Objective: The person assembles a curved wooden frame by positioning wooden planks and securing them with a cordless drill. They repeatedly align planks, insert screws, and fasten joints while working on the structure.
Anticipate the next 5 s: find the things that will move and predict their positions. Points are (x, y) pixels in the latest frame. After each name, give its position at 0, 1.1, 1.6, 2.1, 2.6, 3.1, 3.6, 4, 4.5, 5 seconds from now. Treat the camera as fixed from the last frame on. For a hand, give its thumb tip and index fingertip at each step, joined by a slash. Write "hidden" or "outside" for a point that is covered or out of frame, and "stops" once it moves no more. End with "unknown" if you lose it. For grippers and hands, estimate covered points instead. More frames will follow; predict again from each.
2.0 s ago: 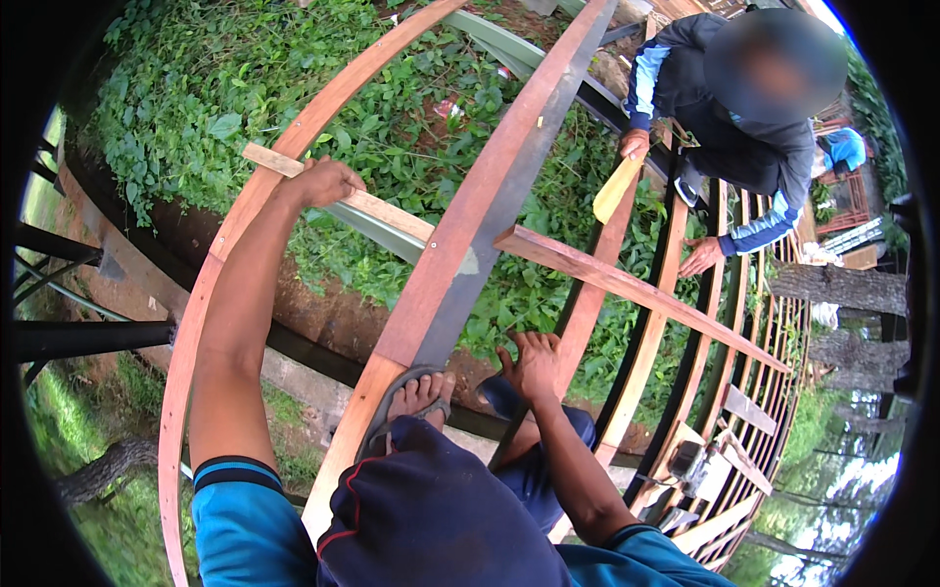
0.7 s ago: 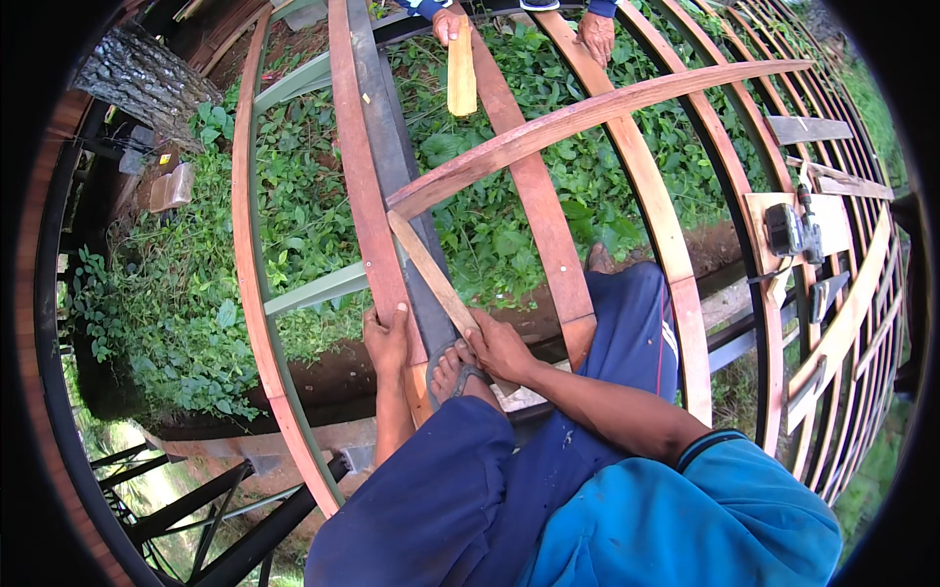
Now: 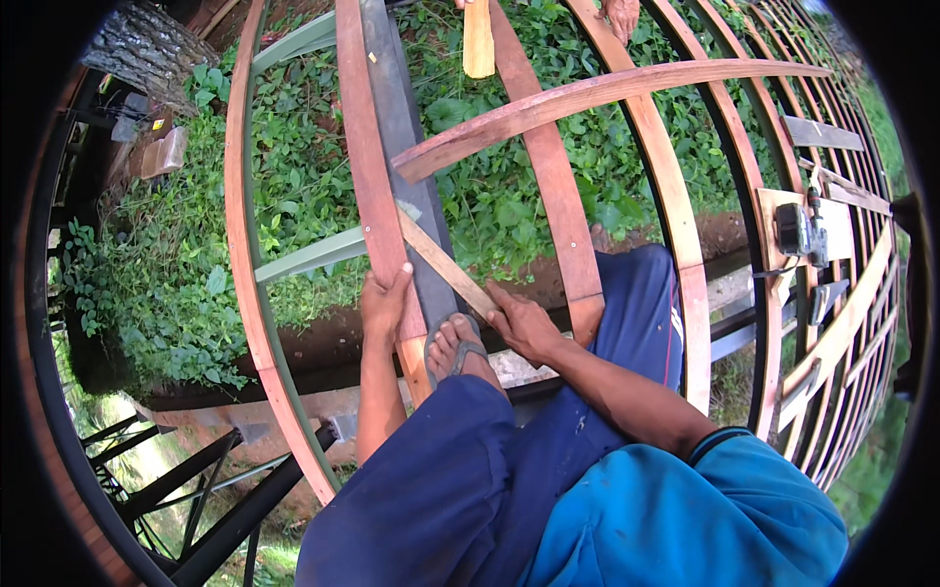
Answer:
thin pale wooden strip: (452, 273) (469, 280) (469, 280) (469, 280) (469, 280) (469, 280) (469, 280) (469, 280) (469, 280) (476, 259)
long reddish wooden plank: (617, 87) (609, 88) (572, 101) (577, 99) (699, 80) (617, 95) (573, 108) (631, 88) (650, 65) (650, 65)
left hand: (408, 263)/(395, 266) (402, 222)/(405, 235) (400, 223)/(404, 231) (400, 222)/(403, 226) (400, 224)/(407, 230) (401, 224)/(407, 228) (403, 222)/(407, 227) (403, 228)/(407, 230) (376, 229)/(373, 233) (388, 229)/(380, 236)
right hand: (493, 311)/(493, 281) (509, 136)/(499, 107) (448, 170)/(439, 143) (442, 173)/(441, 149) (627, 113)/(625, 93) (516, 143)/(507, 123) (447, 176)/(447, 149) (526, 133)/(526, 107) (454, 199)/(472, 146) (487, 297)/(503, 289)

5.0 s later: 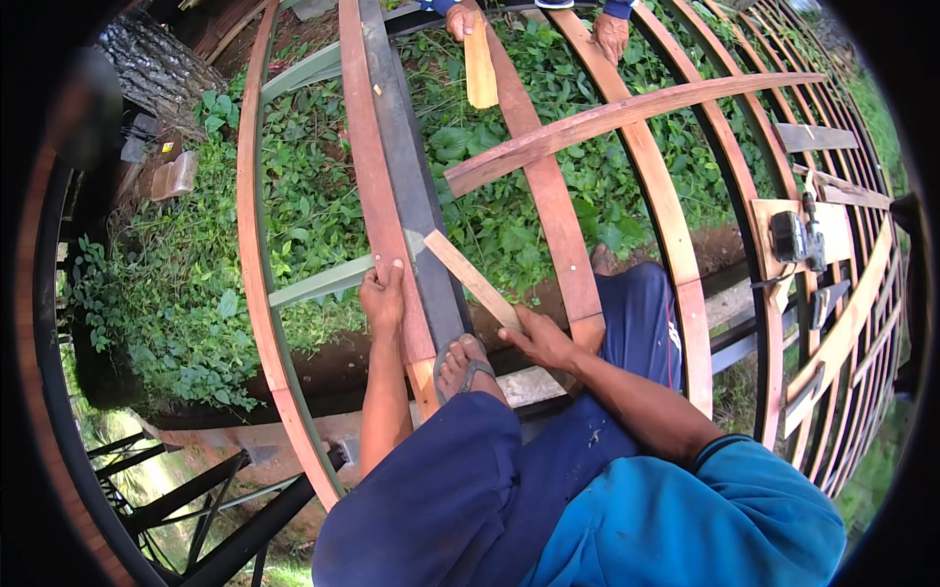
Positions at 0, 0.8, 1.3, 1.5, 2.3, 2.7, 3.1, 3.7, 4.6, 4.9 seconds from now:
thin pale wooden strip: (482, 291) (567, 239) (718, 146) (637, 260) (675, 289) (670, 243) (622, 220) (619, 240) (614, 244) (623, 244)
hand saw with black and wood handle: (827, 301) (827, 301) (827, 301) (827, 301) (827, 301) (827, 301) (827, 301) (827, 301) (868, 320) (903, 368)
left hand: (397, 262)/(389, 269) (272, 164)/(273, 136) (766, 184)/(707, 151) (688, 225)/(649, 222) (689, 261)/(677, 272) (690, 224)/(672, 229) (652, 210)/(644, 208) (651, 218)/(643, 211) (658, 225)/(644, 197) (666, 227)/(623, 183)
right hand: (494, 326)/(508, 318) (724, 372)/(736, 360) (685, 458)/(680, 473) (686, 459)/(683, 470) (675, 465)/(673, 474) (660, 475)/(662, 473) (659, 474)/(661, 472) (719, 443)/(717, 444) (862, 326)/(870, 325) (882, 428)/(876, 421)

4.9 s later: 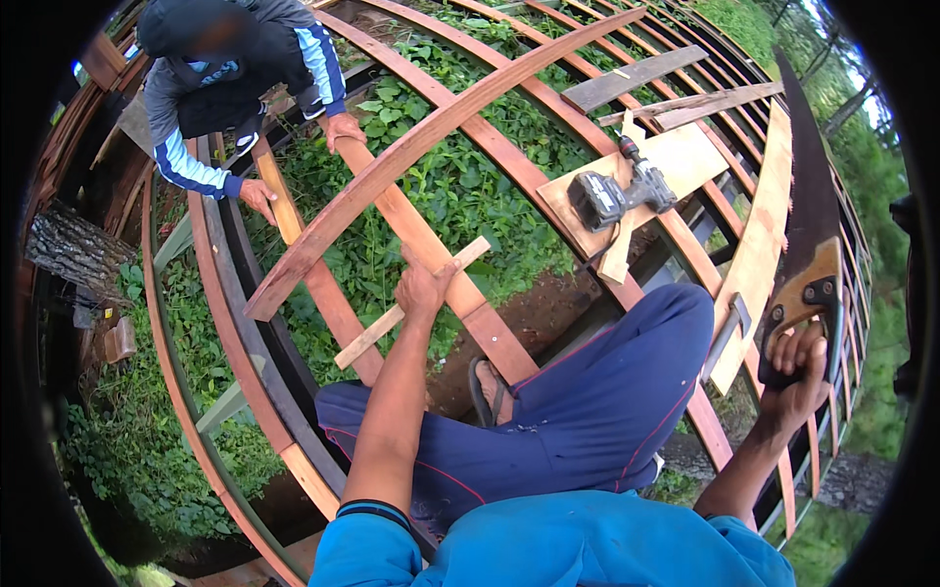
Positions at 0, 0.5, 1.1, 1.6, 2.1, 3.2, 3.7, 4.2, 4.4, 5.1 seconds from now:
hand saw with black and wood handle: (809, 249) (540, 328) (532, 309) (537, 316) (535, 310) (526, 309) (518, 298) (521, 298) (492, 276) (777, 285)
left hand: (456, 265)/(402, 246) (454, 256)/(401, 242) (457, 257)/(399, 242) (458, 257)/(404, 245) (455, 255)/(402, 243) (448, 289)/(418, 299) (449, 279)/(421, 303) (450, 280)/(421, 304) (451, 283)/(422, 304) (422, 276)/(407, 286)
right hand: (822, 343)/(813, 336) (567, 398)/(574, 339) (587, 388)/(589, 331) (593, 393)/(598, 338) (589, 381)/(588, 326) (573, 382)/(577, 330) (568, 362)/(567, 310) (570, 362)/(569, 311) (531, 329)/(533, 286) (740, 309)/(762, 298)

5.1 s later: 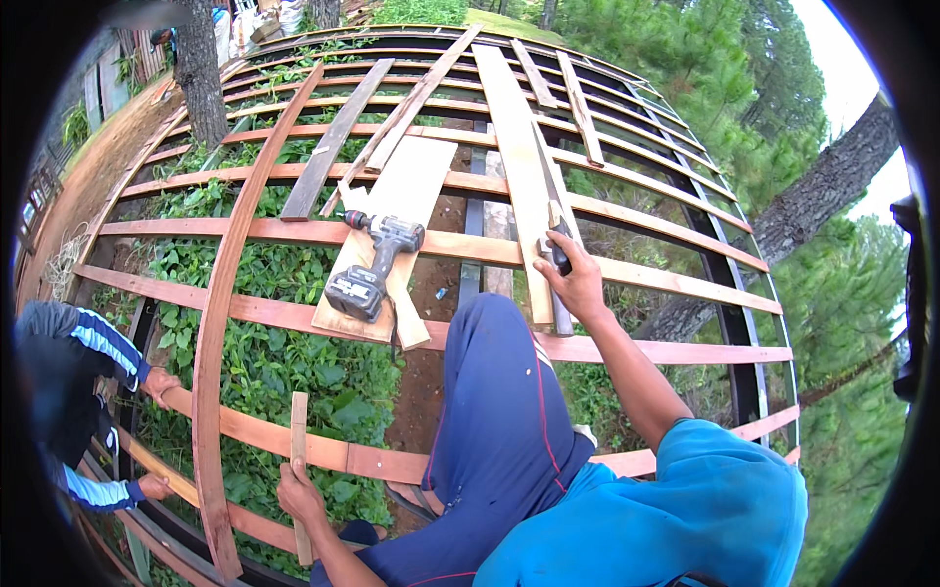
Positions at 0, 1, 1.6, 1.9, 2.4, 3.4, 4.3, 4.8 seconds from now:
thin pale wooden strip: (298, 477) (343, 532) (397, 584) (385, 577) (315, 572) hidden hidden hidden
left hand: (296, 460)/(295, 474) (363, 519)/(352, 528) (397, 541)/(396, 553) (371, 543)/(372, 549) (277, 586)/(251, 563) outside outside outside
right hand: (539, 263)/(550, 235) (446, 317)/(432, 284) (415, 500)/(406, 479) (395, 495)/(381, 493) (378, 563)/(380, 557) (555, 263)/(562, 259) (277, 584)/(267, 577) outside/(263, 584)

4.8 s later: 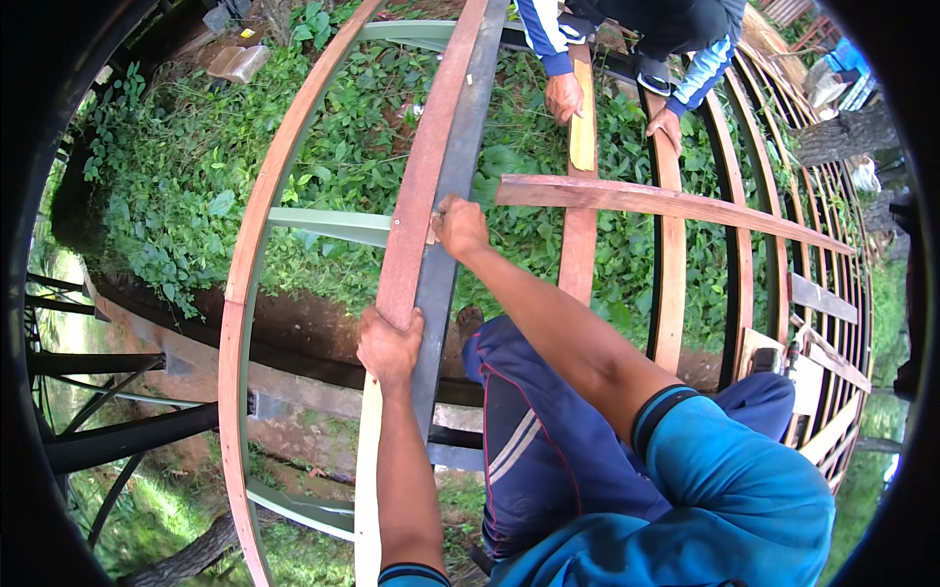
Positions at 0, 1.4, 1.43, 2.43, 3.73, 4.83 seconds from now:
long reddish wooden plank: (679, 204) (679, 204) (679, 204) (700, 201) (668, 190) (665, 203)
left hand: (417, 312)/(378, 312) (415, 319)/(378, 322) (415, 319)/(378, 323) (419, 310)/(380, 312) (427, 307)/(383, 310) (409, 272)/(350, 260)
right hand: (436, 220)/(444, 213) (440, 236)/(436, 224) (440, 237)/(435, 224) (609, 204)/(620, 180) (567, 202)/(578, 176) (579, 223)/(583, 179)

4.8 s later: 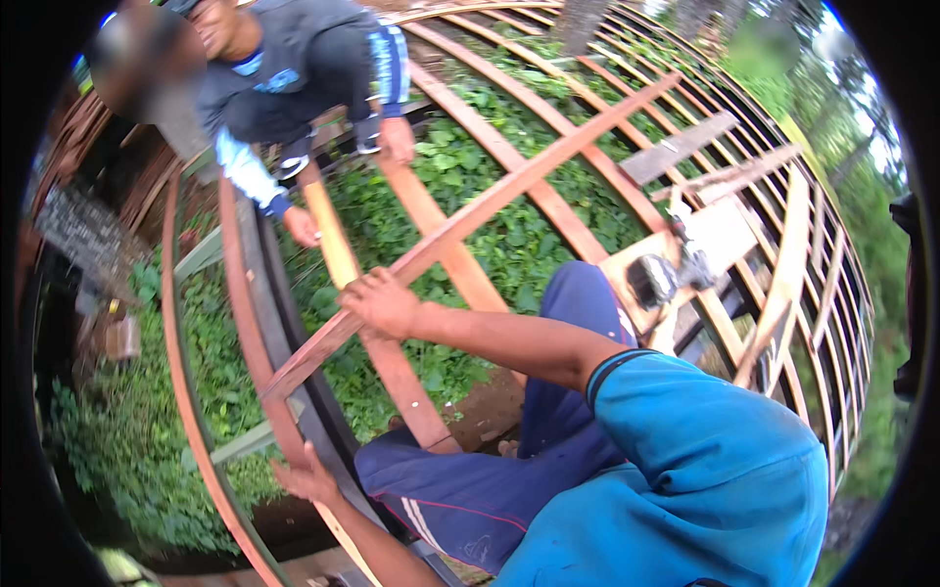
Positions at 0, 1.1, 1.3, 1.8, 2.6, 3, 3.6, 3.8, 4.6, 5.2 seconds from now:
gray cordless drill: (673, 273) (665, 270) (689, 280) (746, 329) (721, 365) (718, 347) (511, 334) (354, 359) (280, 360) (256, 351)
left hand: (309, 443)/(273, 459) (314, 535)/(298, 540) (301, 545)/(286, 550) (383, 366)/(355, 351) (634, 298)/(631, 279) (625, 252)/(615, 233) (327, 447)/(300, 465) (327, 441)/(307, 461) (323, 437)/(308, 455) (323, 437)/(307, 453)
right hand: (372, 332)/(346, 302) (676, 261)/(673, 262) (703, 271)/(694, 270) (771, 320)/(752, 311) (734, 358)/(717, 359) (732, 344)/(707, 347) (499, 387)/(473, 347) (347, 395)/(325, 384) (275, 390)/(270, 389) (262, 386)/(263, 378)

